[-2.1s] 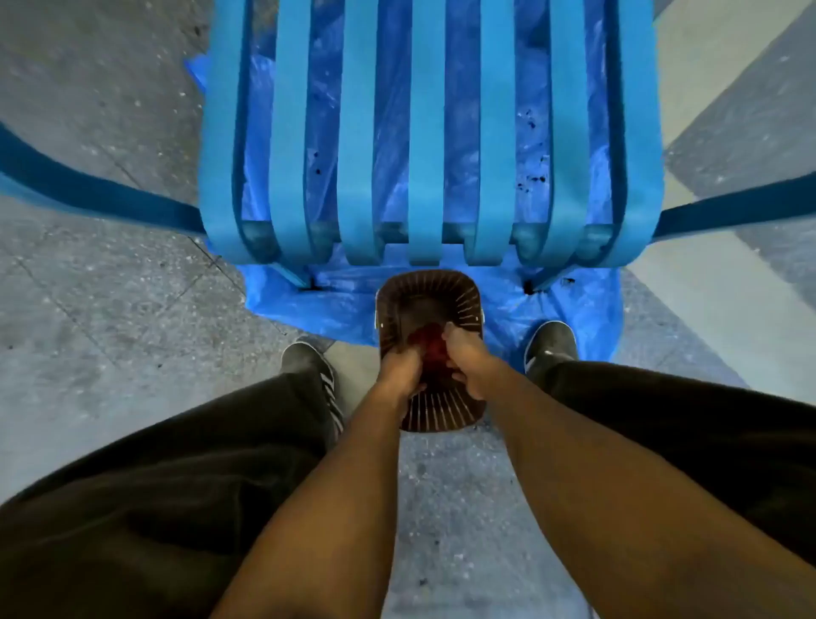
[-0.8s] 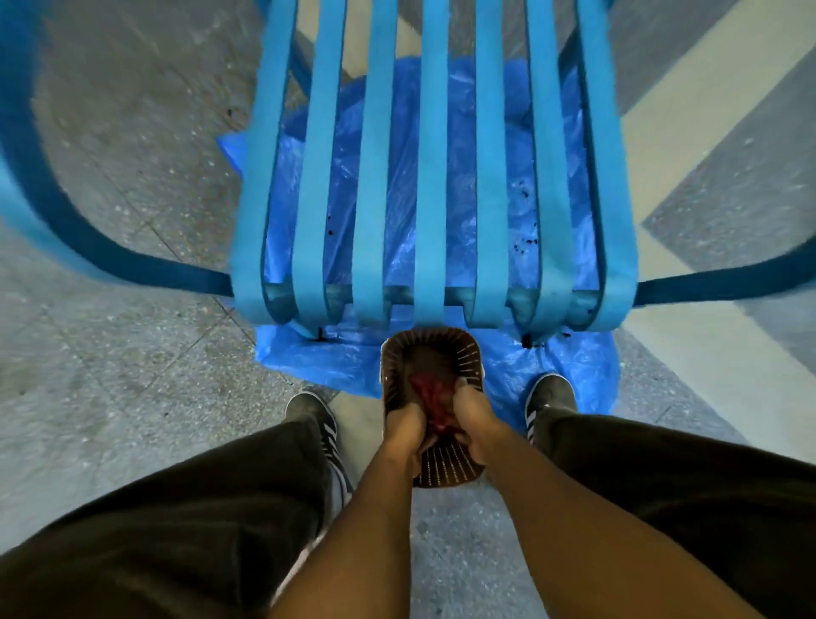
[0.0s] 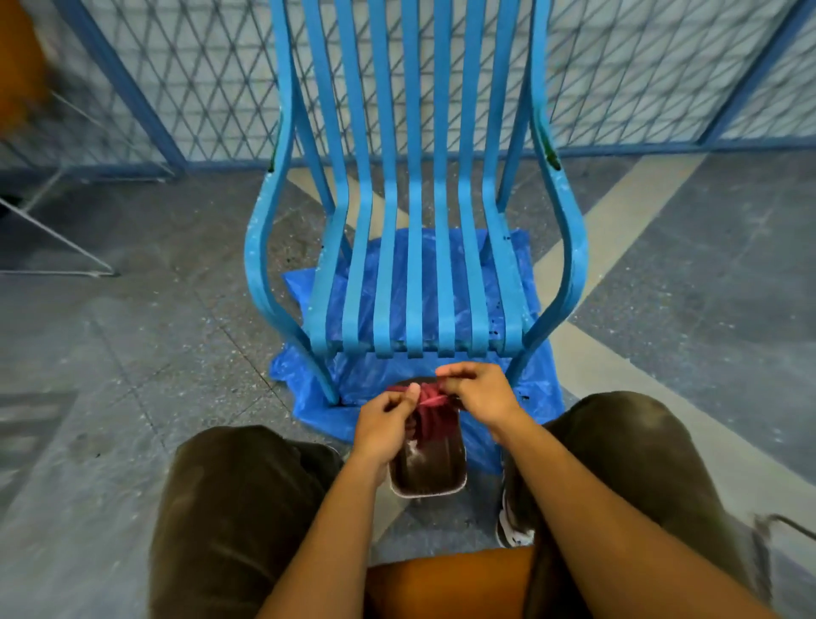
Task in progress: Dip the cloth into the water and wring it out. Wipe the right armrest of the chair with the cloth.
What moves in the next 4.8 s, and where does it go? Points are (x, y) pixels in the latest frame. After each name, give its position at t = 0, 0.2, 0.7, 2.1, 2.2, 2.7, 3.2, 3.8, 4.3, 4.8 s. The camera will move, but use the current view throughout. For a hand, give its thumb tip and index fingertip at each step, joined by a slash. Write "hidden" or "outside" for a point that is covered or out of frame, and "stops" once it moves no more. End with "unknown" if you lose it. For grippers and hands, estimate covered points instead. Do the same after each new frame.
red cloth: (431, 413) (430, 419) (425, 418) (482, 354) (487, 337) (544, 198) (589, 217) (593, 216) (591, 273) (591, 280)
left hand: (419, 387)/(421, 408) (415, 378)/(416, 405) (413, 345)/(435, 362) (464, 332)/(492, 314) (476, 315)/(498, 303) (553, 194)/(536, 174) (579, 238)/(593, 198) (577, 236)/(598, 191) (565, 294)/(600, 264) (562, 306)/(606, 274)
right hand: (443, 392)/(434, 381) (445, 374)/(429, 368) (422, 391)/(411, 351) (525, 344)/(514, 328) (563, 309)/(555, 299) (643, 262)/(588, 269) (651, 257)/(584, 265) (660, 261)/(582, 267) stops

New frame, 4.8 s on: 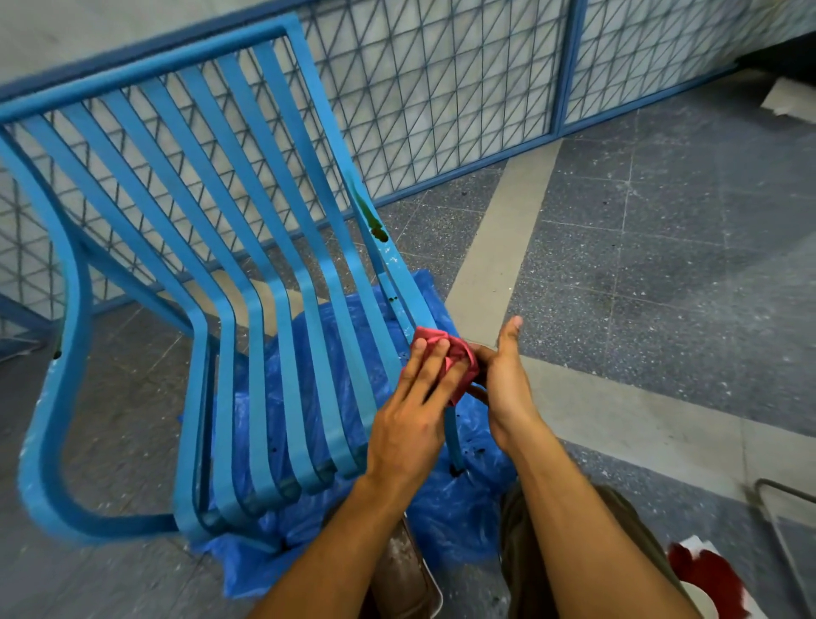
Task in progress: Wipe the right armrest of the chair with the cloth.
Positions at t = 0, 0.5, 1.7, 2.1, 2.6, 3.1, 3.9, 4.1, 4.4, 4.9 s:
red cloth: (450, 360) (464, 389) (470, 375) (464, 383) (458, 392) (448, 417) (454, 426) (454, 427) (459, 447) (461, 467)
left hand: (433, 397)/(459, 351) (462, 417)/(477, 380) (466, 404)/(476, 372) (455, 412)/(464, 372) (413, 399)/(414, 360) (421, 390)/(426, 352) (419, 384)/(431, 363) (423, 385)/(434, 367) (418, 385)/(430, 370) (425, 390)/(436, 374)
right hand: (514, 318)/(441, 344) (507, 340)/(467, 360) (526, 350)/(492, 358) (484, 367)/(456, 382) (449, 379)/(455, 374) (444, 414)/(462, 408) (452, 420)/(462, 418) (455, 421)/(466, 419) (468, 446)/(483, 448) (457, 467)/(470, 466)

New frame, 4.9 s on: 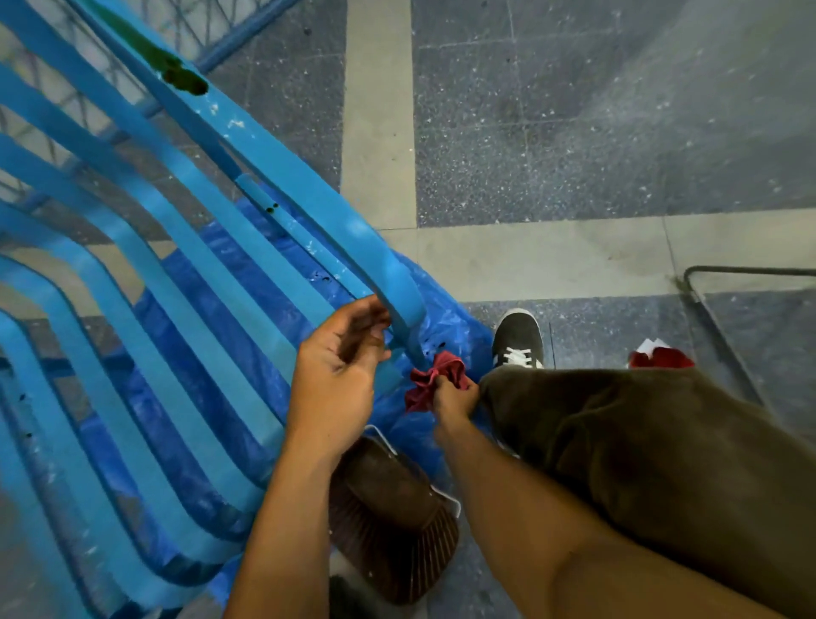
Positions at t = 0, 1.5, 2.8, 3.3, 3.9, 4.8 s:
red cloth: (435, 379) (427, 344) (364, 410) (276, 402) (335, 266) (386, 286)
left hand: (379, 329)/(388, 303) (372, 357)/(391, 309) (383, 464)/(343, 369) (304, 390)/(276, 355) (337, 253)/(304, 198) (370, 287)/(369, 280)
right hand: (431, 381)/(443, 373) (410, 362)/(428, 333) (368, 406)/(370, 384) (284, 392)/(251, 367) (274, 160)/(256, 135) (251, 154)/(225, 132)

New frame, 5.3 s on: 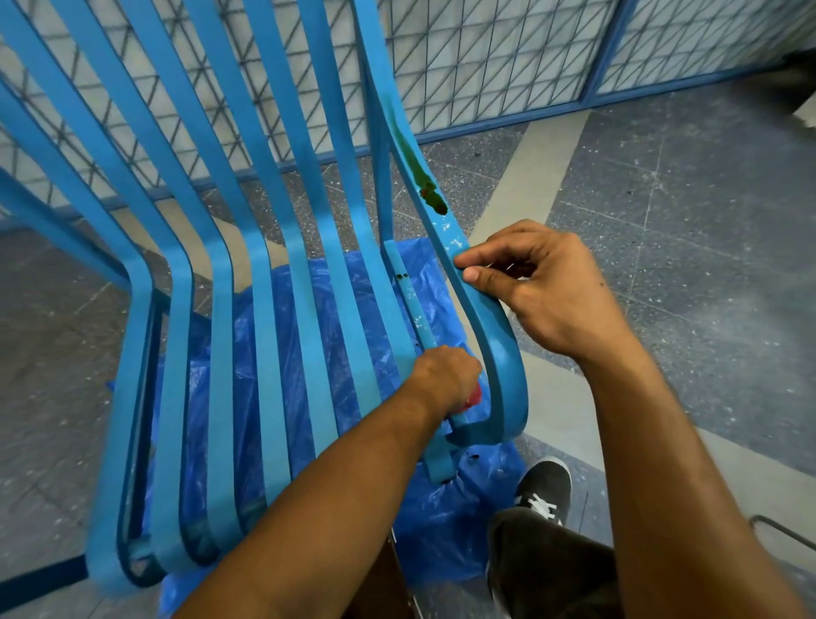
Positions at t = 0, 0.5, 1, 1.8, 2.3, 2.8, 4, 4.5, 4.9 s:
red cloth: (472, 396) (467, 410) (476, 408) (474, 359) (373, 251) (445, 177) (445, 185) (419, 277) (481, 283)
left hand: (457, 384)/(453, 384) (463, 398)/(459, 396) (460, 392)/(461, 383) (476, 373)/(467, 362) (379, 253)/(357, 215) (433, 186)/(458, 146) (422, 204)/(463, 157) (382, 291)/(428, 266) (443, 310)/(479, 262)
right hand: (460, 271)/(456, 254) (463, 273)/(461, 239) (460, 260)/(460, 232) (498, 225)/(481, 219) (539, 190)/(490, 206) (560, 182)/(503, 201) (560, 187)/(496, 210) (566, 187)/(497, 214) (552, 189)/(485, 215)

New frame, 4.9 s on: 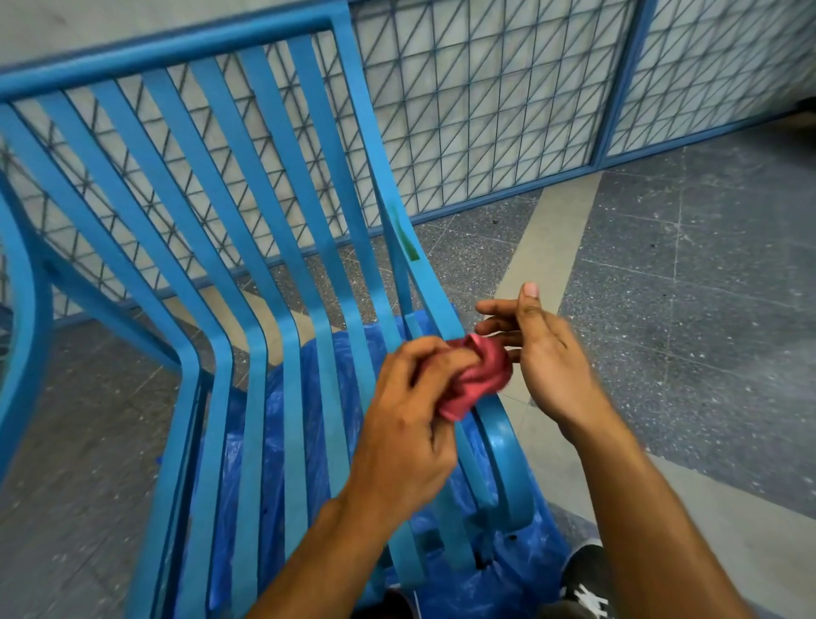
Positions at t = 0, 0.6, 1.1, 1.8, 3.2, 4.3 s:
red cloth: (473, 373) (425, 370) (345, 296) (379, 155) (417, 311) (434, 375)
left hand: (441, 399)/(469, 354) (419, 370)/(408, 346) (351, 287)/(334, 278) (380, 171)/(366, 126) (399, 322)/(428, 286) (484, 365)/(456, 371)
right hand: (533, 283)/(478, 306) (530, 281)/(478, 302) (503, 249)/(470, 258) (485, 211)/(453, 223) (462, 256)/(452, 274) (433, 318)/(437, 287)

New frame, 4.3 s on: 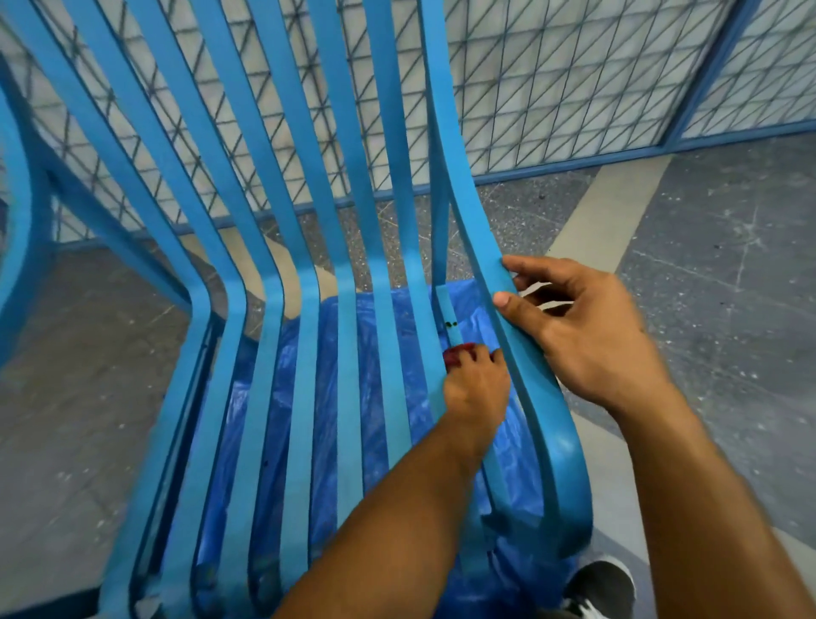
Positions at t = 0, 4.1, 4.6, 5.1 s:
red cloth: (464, 356) hidden hidden (530, 448)
right hand: (490, 294)/(498, 257) (502, 273)/(493, 247) stops

